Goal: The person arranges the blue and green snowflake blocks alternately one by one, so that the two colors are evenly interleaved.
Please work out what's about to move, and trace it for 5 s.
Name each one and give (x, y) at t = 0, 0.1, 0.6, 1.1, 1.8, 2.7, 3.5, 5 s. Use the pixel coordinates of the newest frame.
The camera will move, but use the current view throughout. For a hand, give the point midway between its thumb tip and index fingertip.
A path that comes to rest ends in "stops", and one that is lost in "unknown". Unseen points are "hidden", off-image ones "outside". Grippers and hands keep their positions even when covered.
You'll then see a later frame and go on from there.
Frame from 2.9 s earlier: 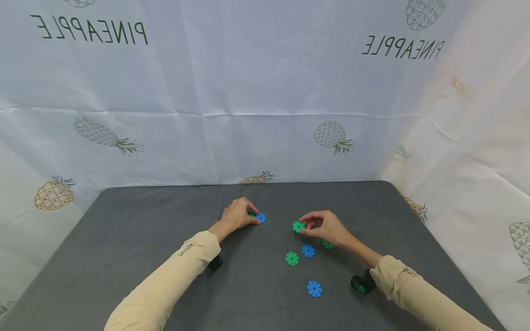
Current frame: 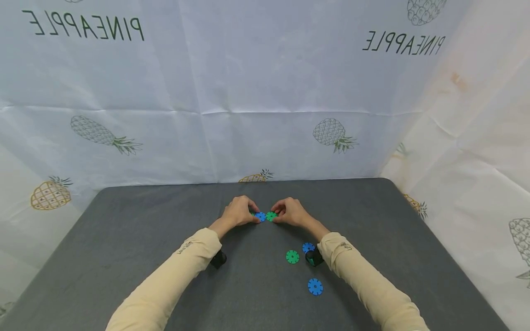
left hand: (259, 219) (260, 219) (261, 217) (268, 219) stops
right hand: (272, 218) (272, 219) (278, 214) (304, 214) (339, 234) (328, 272) (319, 288) (316, 293)

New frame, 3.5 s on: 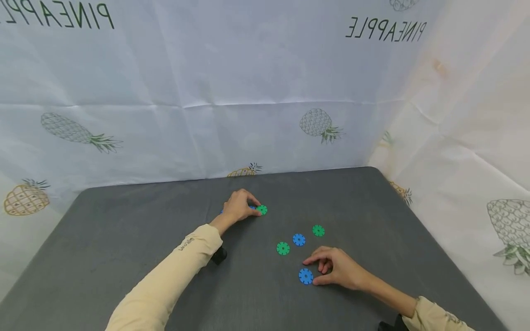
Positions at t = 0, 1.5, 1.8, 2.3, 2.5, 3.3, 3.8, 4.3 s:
blue snowflake block: (306, 276) (307, 279) (306, 278) (305, 276) (306, 275) (306, 267) (305, 253) (298, 235)
right hand: (309, 278) (306, 283) (306, 282) (305, 281) (306, 280) (308, 272) (308, 257) (302, 238)

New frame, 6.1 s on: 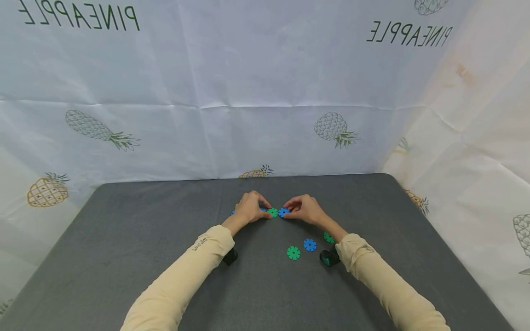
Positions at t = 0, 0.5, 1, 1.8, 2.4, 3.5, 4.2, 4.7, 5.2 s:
left hand: (272, 214) (272, 214) (272, 214) (272, 215) (272, 215) (282, 214) stops
right hand: (285, 214) (285, 214) (287, 215) (286, 215) (287, 215) (305, 219) (312, 243) (302, 255) (289, 252)

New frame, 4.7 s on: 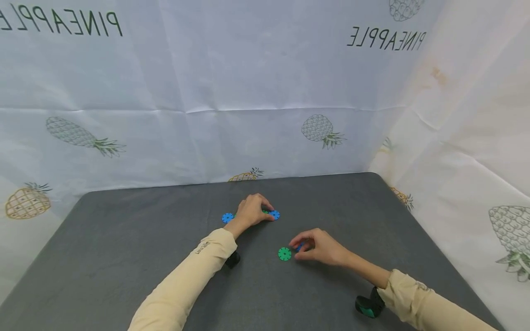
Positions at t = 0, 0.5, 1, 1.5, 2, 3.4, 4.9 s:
green snowflake block: (285, 254) (284, 253) (287, 274) (287, 276) (287, 276) (286, 277) (295, 240)
right hand: (292, 255) (279, 253) (279, 265) (288, 274) (289, 281) (286, 281) (297, 244)

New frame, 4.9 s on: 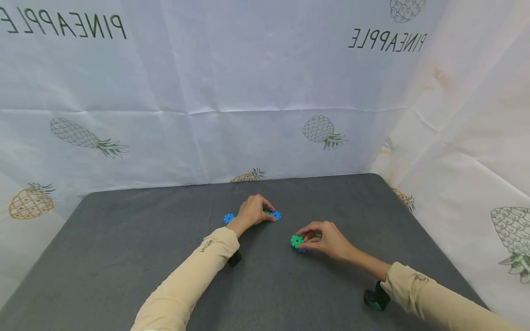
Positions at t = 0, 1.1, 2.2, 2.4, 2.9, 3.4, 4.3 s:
green snowflake block: (296, 241) (296, 221) (287, 215) (286, 215) (285, 215) (285, 215) hidden
right hand: (299, 245) (298, 223) (289, 216) stops

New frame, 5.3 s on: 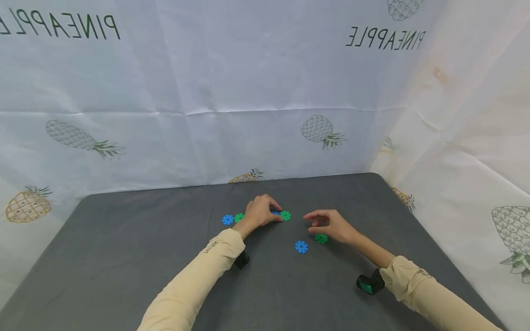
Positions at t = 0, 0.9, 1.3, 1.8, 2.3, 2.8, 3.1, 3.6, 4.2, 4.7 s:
blue snowflake block: (301, 246) (301, 246) (301, 246) (301, 246) (301, 256) (302, 256) (306, 266) stops
right hand: (308, 226) (326, 241) (316, 247) (301, 246) (298, 252) (295, 252) (297, 255) (308, 263) (307, 268) (305, 269)

